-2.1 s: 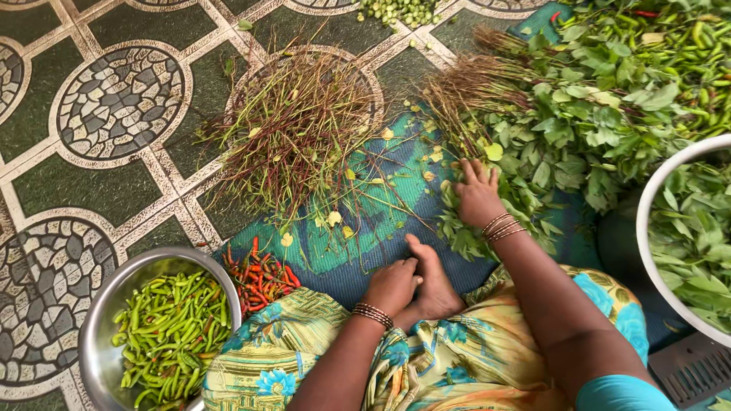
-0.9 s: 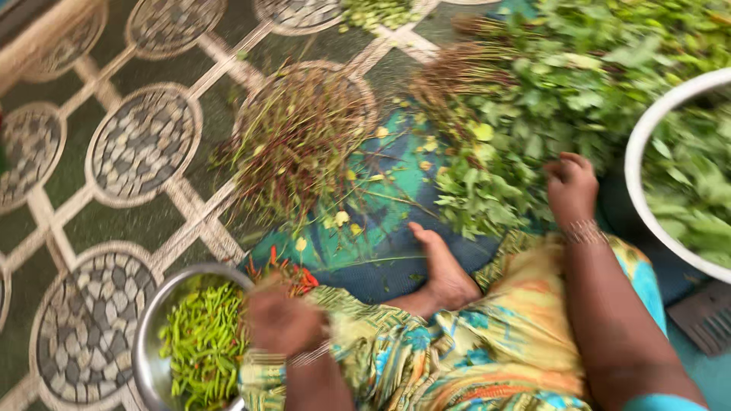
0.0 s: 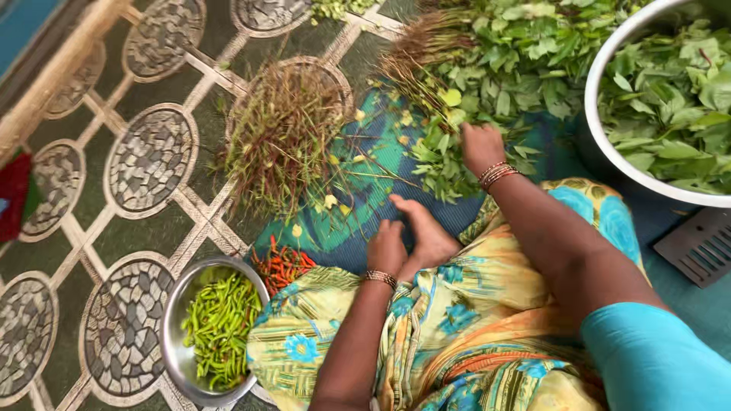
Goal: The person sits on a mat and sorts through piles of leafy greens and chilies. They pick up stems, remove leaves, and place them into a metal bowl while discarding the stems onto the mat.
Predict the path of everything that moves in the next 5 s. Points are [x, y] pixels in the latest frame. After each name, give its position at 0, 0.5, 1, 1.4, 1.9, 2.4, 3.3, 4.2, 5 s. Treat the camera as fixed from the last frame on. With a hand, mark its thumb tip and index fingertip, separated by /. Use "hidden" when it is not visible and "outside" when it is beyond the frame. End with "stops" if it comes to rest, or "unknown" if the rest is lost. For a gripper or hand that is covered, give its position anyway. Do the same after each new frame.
small sprig with yellowish leaves: hidden hidden hidden hidden [470, 110] [538, 67] [337, 82] [259, 172] [259, 172]
left hand: [398, 238]/[400, 229] [402, 250]/[401, 249] [403, 247]/[396, 251] [400, 249]/[393, 250] [407, 243]/[398, 243] [407, 239]/[402, 238] [409, 247]/[404, 239] [407, 248]/[408, 250] [408, 248]/[410, 248]
right hand: [466, 140]/[465, 134] [458, 163]/[464, 154] [467, 158]/[463, 147] [445, 123]/[447, 111] [466, 106]/[465, 103] [590, 57]/[598, 47] [501, 54]/[476, 27] [508, 101]/[507, 96] [464, 130]/[466, 125]

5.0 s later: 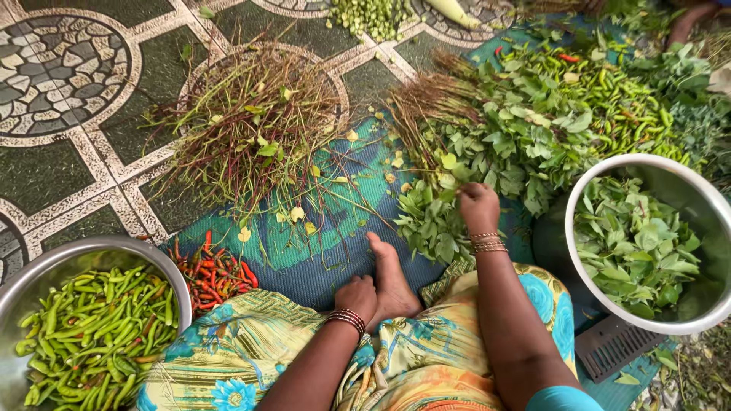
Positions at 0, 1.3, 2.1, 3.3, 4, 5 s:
thin stem with few green leaves: [459, 194] [368, 272] [379, 266] [371, 265] [366, 261] [352, 254]
left hand: [370, 284]/[368, 283] [368, 250]/[366, 251] [380, 259]/[385, 254] [366, 246]/[365, 243] [347, 233]/[350, 235] [332, 229]/[334, 229]
right hand: [462, 190]/[463, 186] [373, 261]/[379, 256] [390, 254]/[388, 247] [379, 267]/[373, 269] [380, 278]/[370, 279] [382, 267]/[366, 245]

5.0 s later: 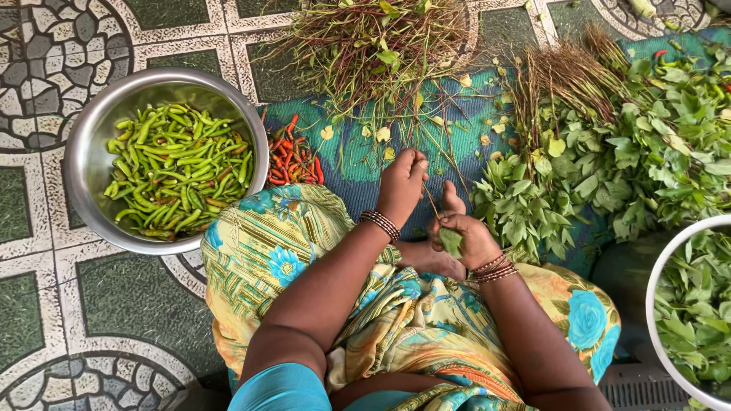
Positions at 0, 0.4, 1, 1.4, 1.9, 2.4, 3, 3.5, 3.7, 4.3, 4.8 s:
thin stem with few green leaves: [428, 196] [427, 200] [376, 82] hidden hidden hidden hidden hidden hidden hidden hidden
reddish stem with small leaves: hidden hidden hidden hidden [611, 206] [449, 188] [450, 201] [449, 206] [445, 208] [441, 198] [436, 201]
left hand: [425, 163]/[425, 164] [425, 170]/[425, 167] [386, 119]/[371, 90] [430, 184]/[429, 173] [440, 188]/[434, 182] [440, 169]/[448, 167] [459, 189]/[459, 193] [461, 191]/[461, 197] [459, 193]/[459, 198] [439, 164]/[440, 168] [444, 162]/[445, 169]
right hand: [448, 221]/[441, 195] [436, 232]/[433, 217] outside [562, 188]/[565, 183] [599, 205]/[604, 208] [457, 219]/[461, 215] [443, 218]/[458, 184] [449, 213]/[454, 204] [450, 214]/[456, 212] [484, 208]/[487, 205] [447, 213]/[448, 195]

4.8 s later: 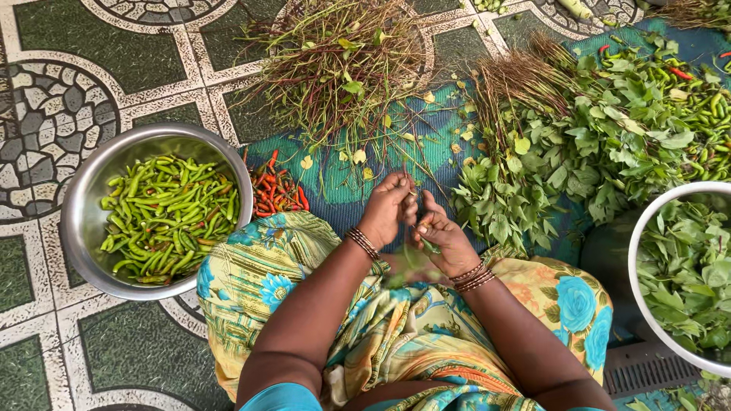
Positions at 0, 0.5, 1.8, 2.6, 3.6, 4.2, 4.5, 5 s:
reddish stem with small leaves: [408, 219] [400, 226] [395, 224] [315, 92] hidden hidden hidden hidden
reddish stem with broad leaves: hidden hidden hidden hidden hidden hidden [548, 198] [611, 165]
long stem with many leaves: hidden hidden hidden [520, 204] [533, 188] [517, 204] [527, 201] [527, 201]
left hand: [408, 183]/[409, 188] [387, 171]/[390, 175] [366, 171]/[371, 176] [341, 123]/[318, 92] [395, 200]/[388, 192] [403, 205]/[400, 187] [402, 207]/[398, 188] [410, 201]/[406, 186]
right hand: [420, 229]/[418, 212] [431, 223]/[424, 219] [403, 243]/[421, 202] [687, 247]/[711, 241] [544, 204]/[550, 202] [545, 224]/[548, 218] [551, 198]/[556, 190] [655, 150]/[700, 114]

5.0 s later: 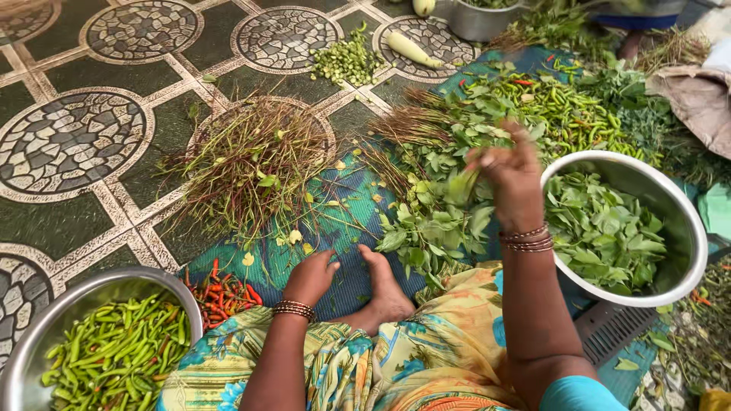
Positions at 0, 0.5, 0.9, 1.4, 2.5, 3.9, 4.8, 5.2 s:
reddish stem with broad leaves: [466, 180] [359, 261] [348, 263] [352, 264] [336, 269] [209, 185] hidden hidden
left hand: [339, 263]/[333, 250] [350, 246]/[355, 246] [337, 238]/[340, 240] [345, 242]/[350, 248] [303, 227]/[309, 230] [235, 197]/[201, 195] [346, 236]/[354, 239] [358, 237]/[360, 243]
right hand: [487, 161]/[501, 128] [368, 254]/[359, 238] [365, 293]/[355, 250] [359, 282]/[357, 268] [363, 292]/[356, 297] [573, 215]/[587, 201] [396, 279]/[398, 271] [400, 258]/[396, 251]

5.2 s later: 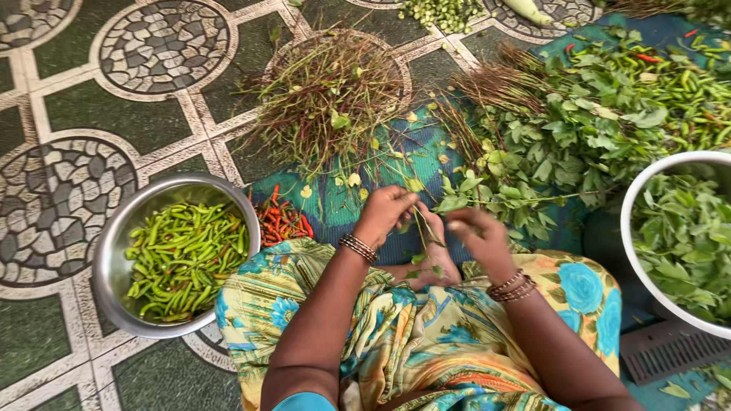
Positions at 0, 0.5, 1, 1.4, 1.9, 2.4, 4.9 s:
slender green leafy stem: [417, 217] [427, 223] [427, 220] [422, 217] [422, 220] [424, 216] [284, 44]
left hand: [414, 197]/[415, 203] [429, 205]/[428, 213] [423, 198]/[428, 206] [419, 193]/[425, 199] [421, 194]/[425, 200] [405, 179]/[413, 185] [303, 94]/[268, 60]
right hand: [454, 227]/[451, 218] [448, 230]/[437, 225] [436, 237]/[426, 231] [443, 235]/[433, 235] [436, 242]/[429, 240] [437, 243]/[426, 238] [723, 223]/outside

